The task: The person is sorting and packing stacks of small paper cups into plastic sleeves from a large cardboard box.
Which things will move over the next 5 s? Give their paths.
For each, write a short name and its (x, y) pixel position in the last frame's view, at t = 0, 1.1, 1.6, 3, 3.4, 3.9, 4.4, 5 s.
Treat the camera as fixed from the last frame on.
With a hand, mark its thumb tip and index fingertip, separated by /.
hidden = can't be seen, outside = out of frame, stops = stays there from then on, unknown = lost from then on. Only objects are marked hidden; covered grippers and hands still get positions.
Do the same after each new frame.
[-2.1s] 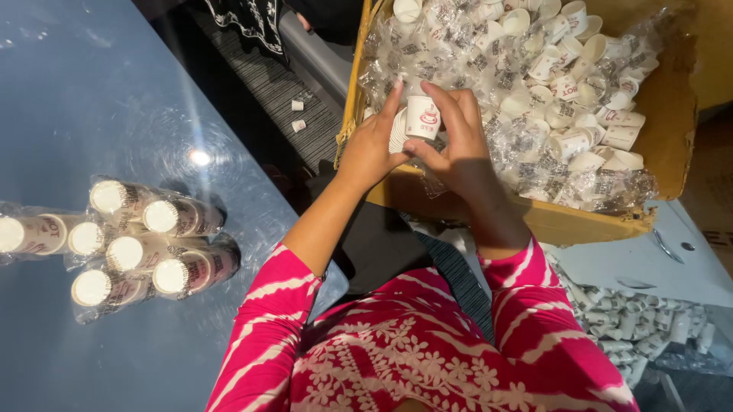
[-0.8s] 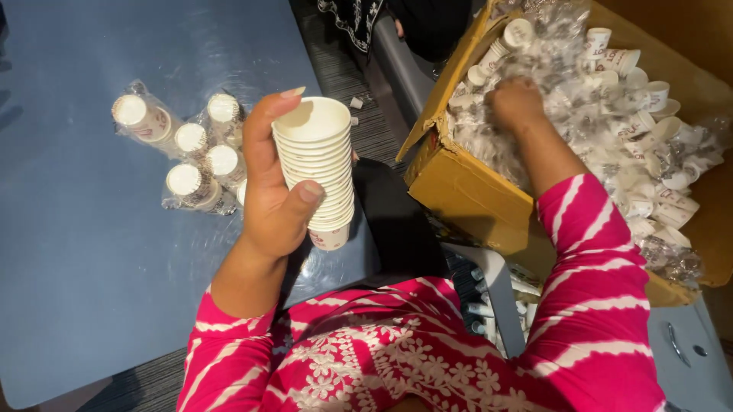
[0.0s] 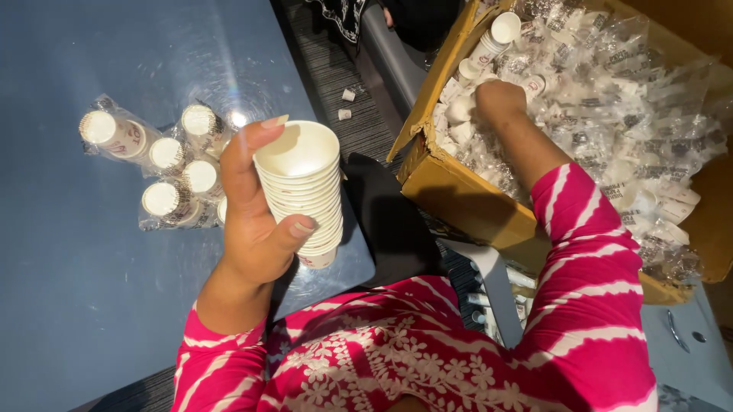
tall stack of paper cups: (305, 195) (376, 184) (331, 162) (353, 172) (347, 164) (283, 185) (229, 231) (252, 275)
white printed paper cup: hidden (413, 173) (470, 77) hidden hidden hidden hidden hidden
clear plastic sleeve: hidden hidden hidden outside outside (361, 96) (203, 157) (193, 219)
left hand: (312, 223)/(272, 129) (387, 220)/(373, 143) (337, 161)/(322, 93) (366, 206)/(344, 117) (367, 198)/(334, 112) (283, 189)/(273, 125) (231, 240)/(199, 188) (277, 317)/(199, 263)
right hand: (473, 107)/(482, 105) (410, 157)/(395, 147) (486, 56)/(496, 46) (545, 19)/outside (556, 6)/outside (386, 109)/(388, 106) (317, 196)/(317, 149) (292, 317)/(269, 210)

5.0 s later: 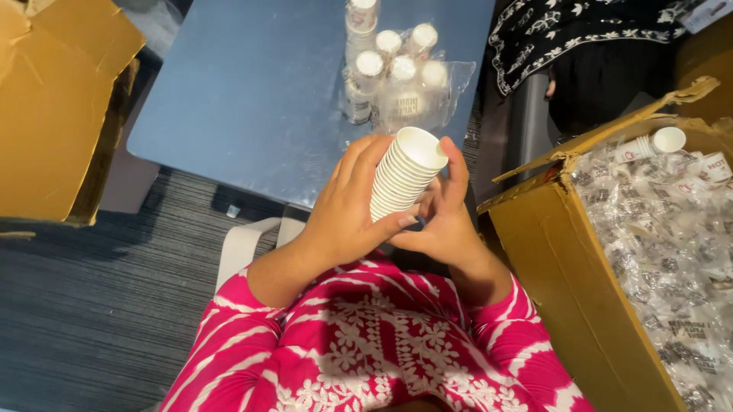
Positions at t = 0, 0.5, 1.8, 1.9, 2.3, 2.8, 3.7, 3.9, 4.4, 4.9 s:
tall stack of paper cups: (403, 177) (467, 117) (286, 192) (281, 193) (272, 203) (250, 204) (240, 210) (241, 212) (232, 215) (244, 238)
clear plastic sleeve: (424, 101) (291, 205) (241, 245) (241, 247) (241, 231) (235, 227) (237, 210) (239, 212) (233, 210) (243, 230)
left hand: (414, 219)/(389, 137) (278, 207)/(241, 165) (254, 238)/(219, 180) (258, 239)/(224, 181) (266, 243)/(223, 183) (254, 238)/(208, 183) (248, 234)/(218, 191) (253, 236)/(223, 189) (237, 228)/(211, 188) (202, 192)/(226, 196)
right hand: (386, 235)/(448, 141) (401, 200)/(537, 107) (278, 235)/(344, 173) (278, 237)/(334, 172) (279, 237)/(302, 183) (270, 244)/(271, 185) (287, 212)/(255, 198) (289, 207)/(260, 191) (285, 204)/(279, 167) (289, 213)/(300, 167)

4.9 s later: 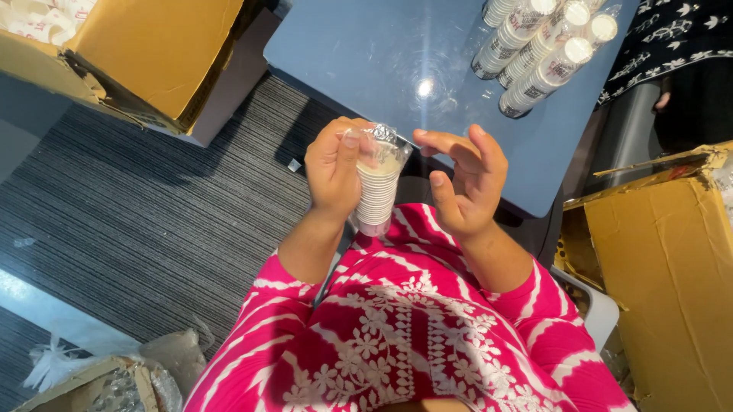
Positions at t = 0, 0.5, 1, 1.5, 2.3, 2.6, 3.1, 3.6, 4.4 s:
tall stack of paper cups: (377, 189) (380, 198) (399, 205) (423, 212) (418, 195) (441, 178) (379, 147) (403, 101) (390, 130)
clear plastic sleeve: (378, 181) (380, 193) (405, 194) (427, 203) (418, 195) (438, 181) (371, 147) (401, 99) (387, 127)
left hand: (353, 134)/(367, 144) (360, 142)/(373, 152) (399, 189)/(395, 157) (430, 202)/(429, 186) (411, 164)/(401, 159) (413, 156)/(445, 135) (418, 169)/(412, 111) (416, 152)/(386, 106) (420, 151)/(396, 100)
right hand: (432, 172)/(475, 126) (384, 198)/(416, 182) (431, 186)/(459, 167) (450, 194)/(488, 173) (459, 160)/(479, 150) (500, 100)/(501, 85) (446, 122)/(433, 93) (391, 153)/(408, 99) (406, 153)/(416, 103)

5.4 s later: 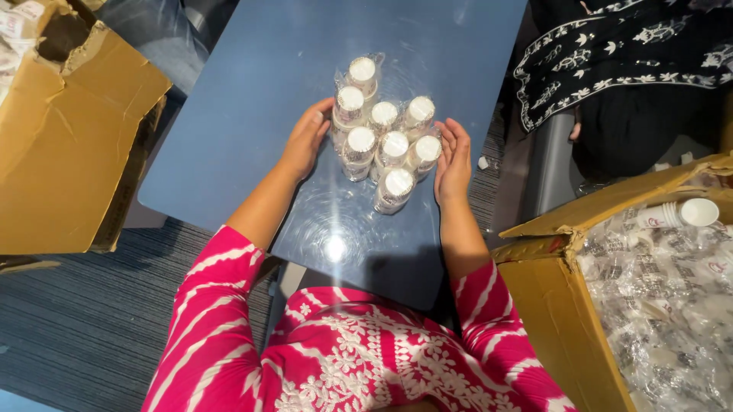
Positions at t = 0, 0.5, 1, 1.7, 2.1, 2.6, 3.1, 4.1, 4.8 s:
tall stack of paper cups: (347, 114) (350, 121) (352, 127) (359, 127) (361, 127) (363, 118) stops
clear plastic sleeve: (347, 114) (350, 121) (352, 127) (359, 127) (361, 127) (363, 118) stops
short stack of paper cups: (680, 214) (680, 214) (680, 214) (680, 214) (680, 214) (680, 214) (680, 214) (671, 211) (606, 250)
left hand: (317, 113)/(333, 99) (333, 89)/(368, 94) (342, 93)/(376, 104) (341, 98)/(369, 105) (331, 97)/(370, 97) (320, 89)/(354, 87) (184, 109)/(211, 90) (543, 309)/(567, 253) (603, 265)/(609, 231)
right hand: (470, 136)/(451, 119) (436, 142)/(429, 121) (414, 139)/(411, 115) (412, 178)/(435, 121) (442, 186)/(471, 144) (428, 185)/(442, 159) (530, 258)/(541, 245) (652, 230)/(651, 221) (539, 283)/(534, 272)

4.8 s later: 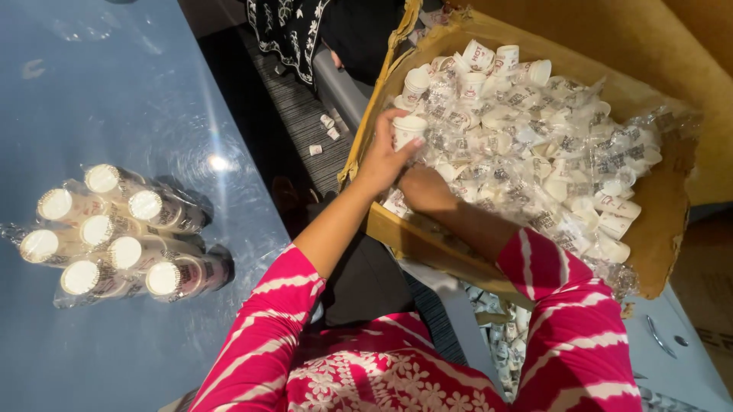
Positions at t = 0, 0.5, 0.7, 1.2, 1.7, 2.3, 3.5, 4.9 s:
short stack of paper cups: (408, 133) (404, 142) (405, 142) (406, 145) (413, 160) (410, 148) stops
white printed paper cup: hidden hidden hidden (439, 152) (417, 158) hidden hidden hidden
left hand: (421, 142)/(405, 113) (416, 153)/(401, 120) (416, 152)/(401, 119) (416, 160)/(400, 120) (425, 177)/(421, 144) (423, 161)/(410, 125) (420, 159)/(405, 125) (420, 155)/(405, 125)
right hand: (411, 188)/(403, 184) (498, 139)/(500, 131) (487, 147)/(489, 136) (439, 170)/(447, 144) (411, 159)/(403, 124) (435, 173)/(433, 169) (440, 147)/(441, 143) (546, 141)/(546, 144)

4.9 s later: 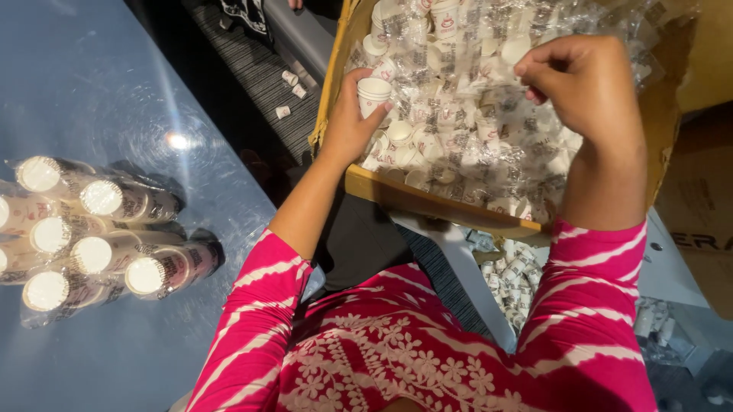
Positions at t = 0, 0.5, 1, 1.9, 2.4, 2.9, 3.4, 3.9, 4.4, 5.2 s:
short stack of paper cups: (373, 97) (369, 92) (366, 93) (374, 107) (373, 101) (378, 102) (380, 101) (388, 104) (374, 96) (377, 98)
few nested paper cups: hidden hidden hidden hidden hidden (407, 121) (416, 74) (396, 96) hidden hidden
left hand: (390, 105)/(368, 72) (386, 101)/(371, 72) (380, 100)/(369, 72) (390, 122)/(378, 79) (385, 114)/(370, 73) (389, 117)/(372, 75) (392, 120)/(373, 78) (403, 125)/(392, 70) (389, 107)/(366, 68) (390, 108)/(366, 68)

